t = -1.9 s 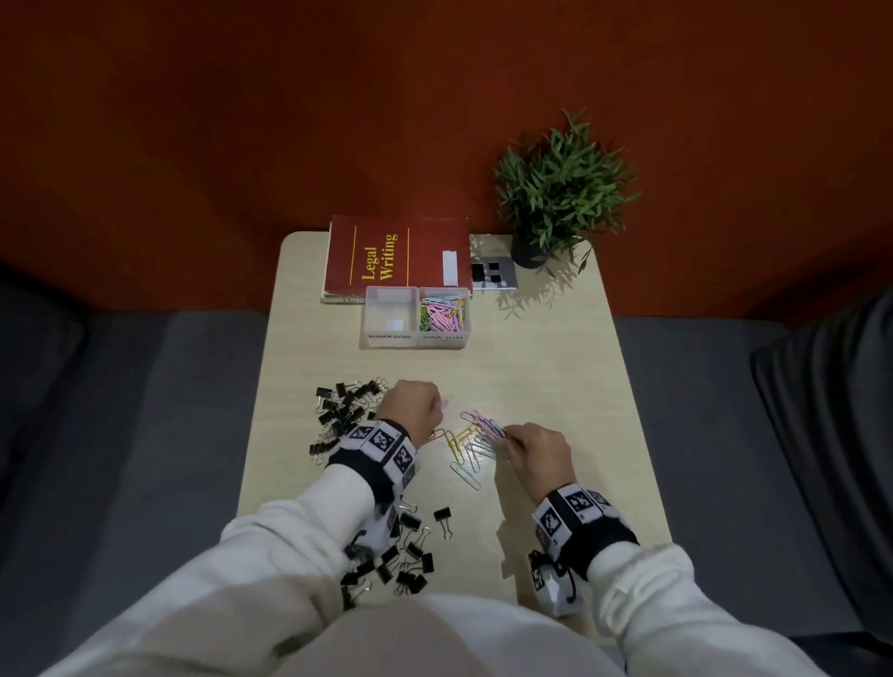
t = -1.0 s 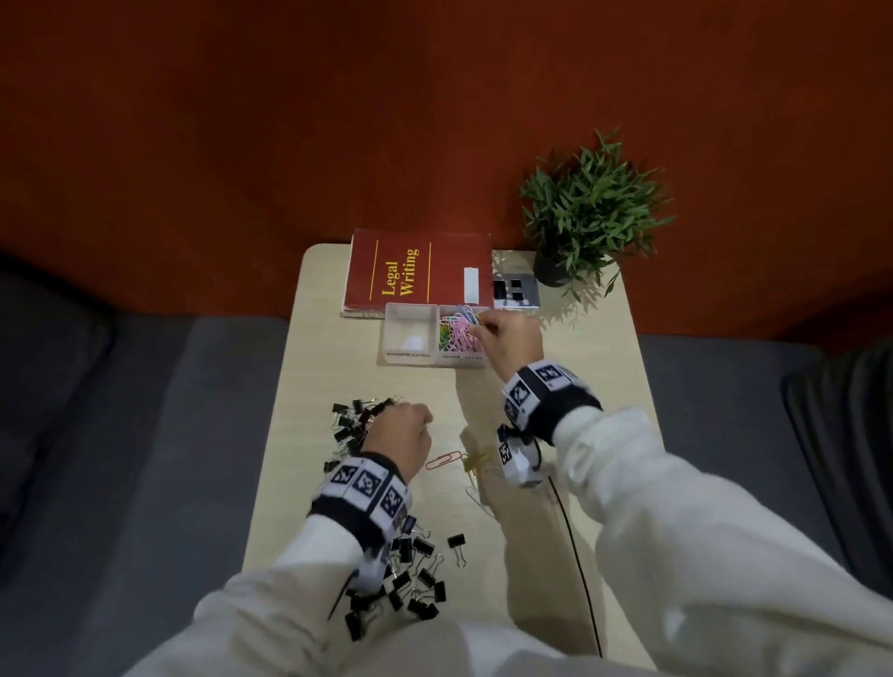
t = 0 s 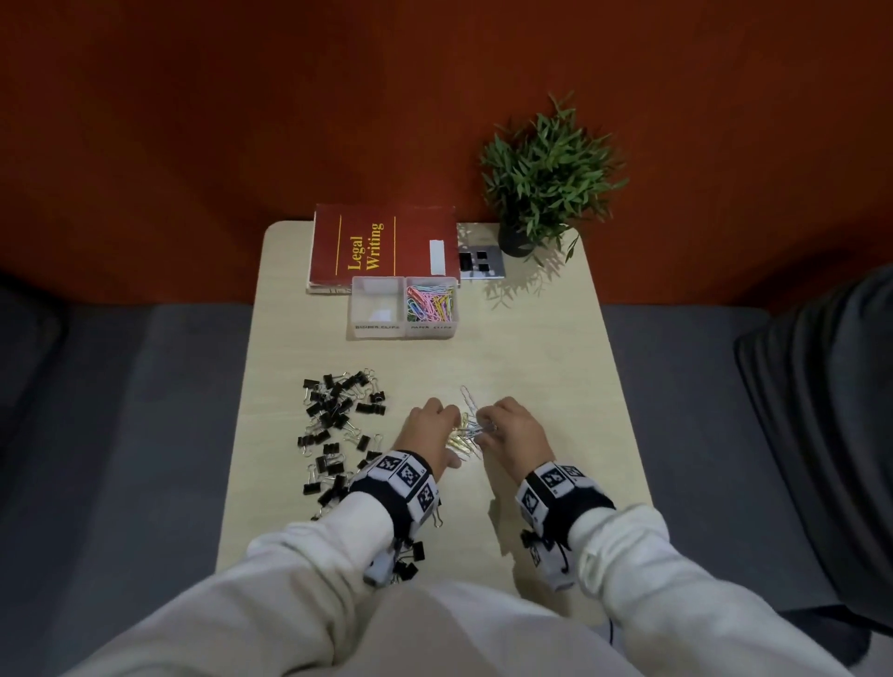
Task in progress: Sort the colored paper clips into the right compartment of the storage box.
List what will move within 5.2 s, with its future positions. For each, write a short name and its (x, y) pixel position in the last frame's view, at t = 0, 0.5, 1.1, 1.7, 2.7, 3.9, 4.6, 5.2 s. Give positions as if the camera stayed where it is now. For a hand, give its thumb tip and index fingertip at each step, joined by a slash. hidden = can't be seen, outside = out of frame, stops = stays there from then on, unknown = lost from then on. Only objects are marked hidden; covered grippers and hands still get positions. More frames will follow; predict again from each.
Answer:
small bunch of pastel paper clips: (477, 427) (473, 401) hidden hidden hidden hidden hidden hidden
small bunch of yellowish paper clips: (460, 440) (458, 438) (434, 390) hidden hidden hidden hidden hidden
yellow paper clip: hidden hidden hidden (457, 427) (459, 454) hidden hidden hidden
left hand: (456, 459)/(454, 424) (439, 442)/(435, 440) (427, 395)/(423, 398) (462, 352)/(473, 345) (442, 441)/(441, 439) (433, 310)/(426, 322) (379, 383)/(384, 375) (374, 538)/(344, 453)
right hand: (481, 444)/(482, 429) (489, 404)/(495, 418) (433, 294)/(447, 294) (501, 463)/(488, 446) (482, 456)/(480, 454) (486, 444)/(485, 450) (433, 284)/(431, 284) (503, 503)/(521, 493)

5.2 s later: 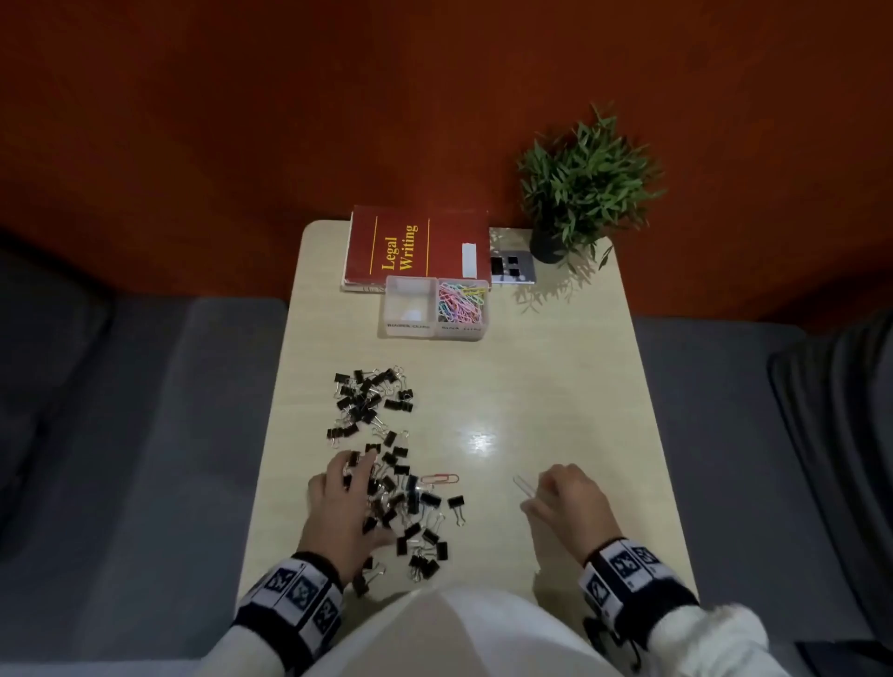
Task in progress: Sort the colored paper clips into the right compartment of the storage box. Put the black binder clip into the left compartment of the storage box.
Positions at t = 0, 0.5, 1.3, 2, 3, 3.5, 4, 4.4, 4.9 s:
pale paper clip: (525, 486) (444, 457) (459, 402) hidden hidden hidden hidden hidden hidden
bunch of black binder clips: (374, 482) (381, 483) (374, 430) (416, 303) (413, 305) (413, 305) (413, 305) hidden hidden
bunch of black binder clips: hidden hidden hidden hidden (408, 482) (424, 461) (433, 359) (399, 308) hidden
bunch of black binder clips: hidden hidden hidden hidden hidden (375, 459) (374, 440) (378, 435) (412, 292)
left hand: (397, 532)/(371, 447) (385, 504)/(377, 454) (365, 457)/(382, 441) (394, 298)/(407, 299) (384, 375)/(388, 356) (356, 463)/(371, 438) (367, 449)/(375, 443) (374, 442)/(384, 437) (406, 300)/(413, 296)
right hand: (526, 506)/(545, 497) (440, 477)/(456, 469) (466, 399)/(469, 406) (464, 306)/(471, 294) (397, 525)/(388, 449) (428, 468)/(421, 451) (437, 353)/(428, 348) (406, 306)/(398, 298) (450, 376)/(447, 366)

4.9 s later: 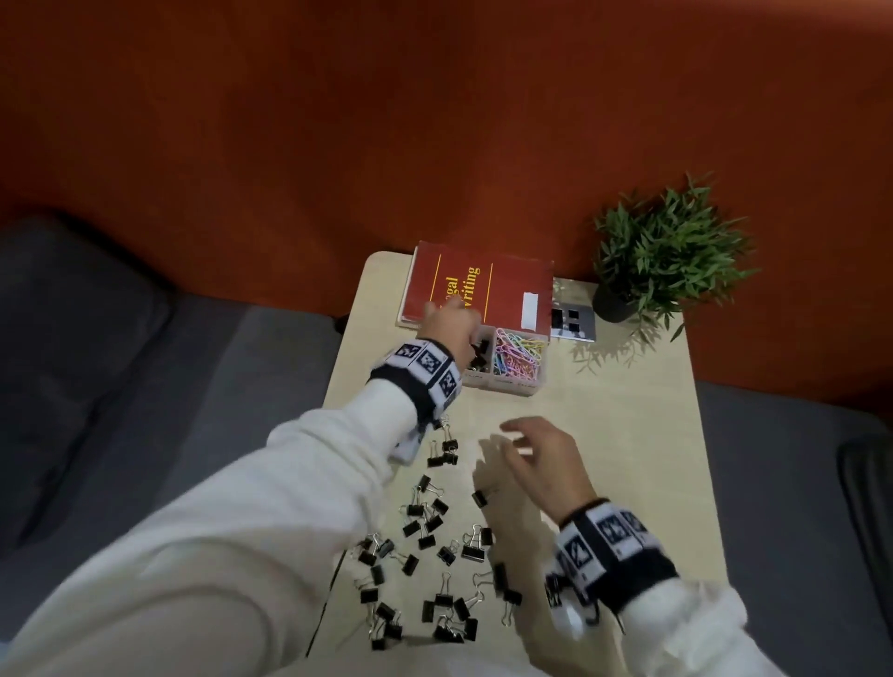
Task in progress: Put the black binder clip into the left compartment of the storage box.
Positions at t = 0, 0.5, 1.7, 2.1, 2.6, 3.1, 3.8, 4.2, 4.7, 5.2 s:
bunch of black binder clips: hidden hidden (436, 530) (429, 494) hidden hidden hidden hidden hidden hidden
bunch of black binder clips: hidden hidden (476, 532) (500, 503) (518, 499) (495, 350) hidden hidden hidden hidden
bunch of black binder clips: hidden hidden hidden hidden hidden hidden (433, 480) (446, 520) (441, 439) (476, 353)
bunch of black binder clips: hidden hidden hidden hidden hidden hidden (457, 502) (467, 524) (490, 511) (519, 470)
left hand: (463, 349)/(472, 346) (474, 352)/(480, 352) (431, 550)/(437, 511) (429, 520)/(437, 494) (472, 348)/(472, 331) (456, 341)/(457, 314) (435, 490)/(440, 460) (442, 525)/(441, 509) (457, 450)/(455, 441) (475, 358)/(482, 342)
right hand: (502, 438)/(499, 425) (482, 483)/(473, 471) (472, 554)/(477, 519) (507, 507)/(494, 507) (511, 504)/(499, 506) (489, 360)/(482, 350) (459, 485)/(466, 445) (467, 532)/(456, 507) (495, 506)/(473, 509) (508, 475)/(491, 470)

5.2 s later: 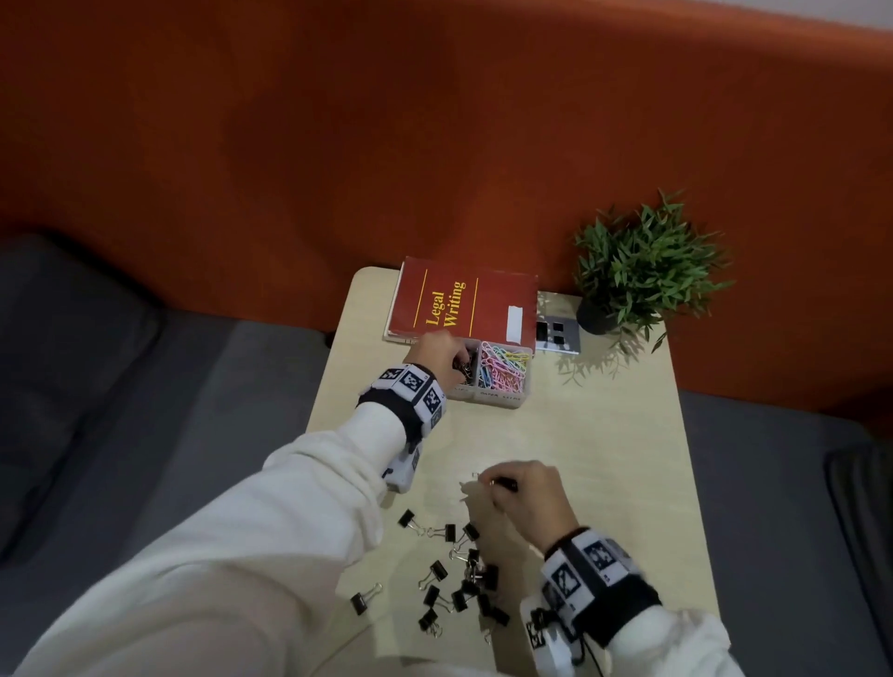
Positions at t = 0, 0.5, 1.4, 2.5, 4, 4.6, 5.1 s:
bunch of black binder clips: (504, 483) (452, 356) hidden hidden hidden hidden hidden
bunch of black binder clips: hidden hidden (456, 569) (487, 475) hidden hidden hidden
bunch of black binder clips: hidden hidden (434, 569) (426, 537) hidden hidden hidden
pair of black binder clips: hidden hidden hidden (441, 585) (441, 585) (452, 562) (449, 551)
pair of black binder clips: hidden hidden hidden (477, 519) (477, 519) (480, 445) (482, 383)
left hand: (461, 371)/(467, 355) (377, 535)/(391, 486) (455, 641)/(438, 537) (416, 536)/(425, 526) (461, 635)/(449, 525) (440, 575)/(443, 560) (446, 565)/(442, 554)
right hand: (493, 488)/(476, 483) (448, 362)/(445, 354) (456, 590)/(447, 547) (487, 476)/(475, 483) (461, 555)/(455, 486) (496, 550)/(474, 534) (473, 402)/(470, 388)

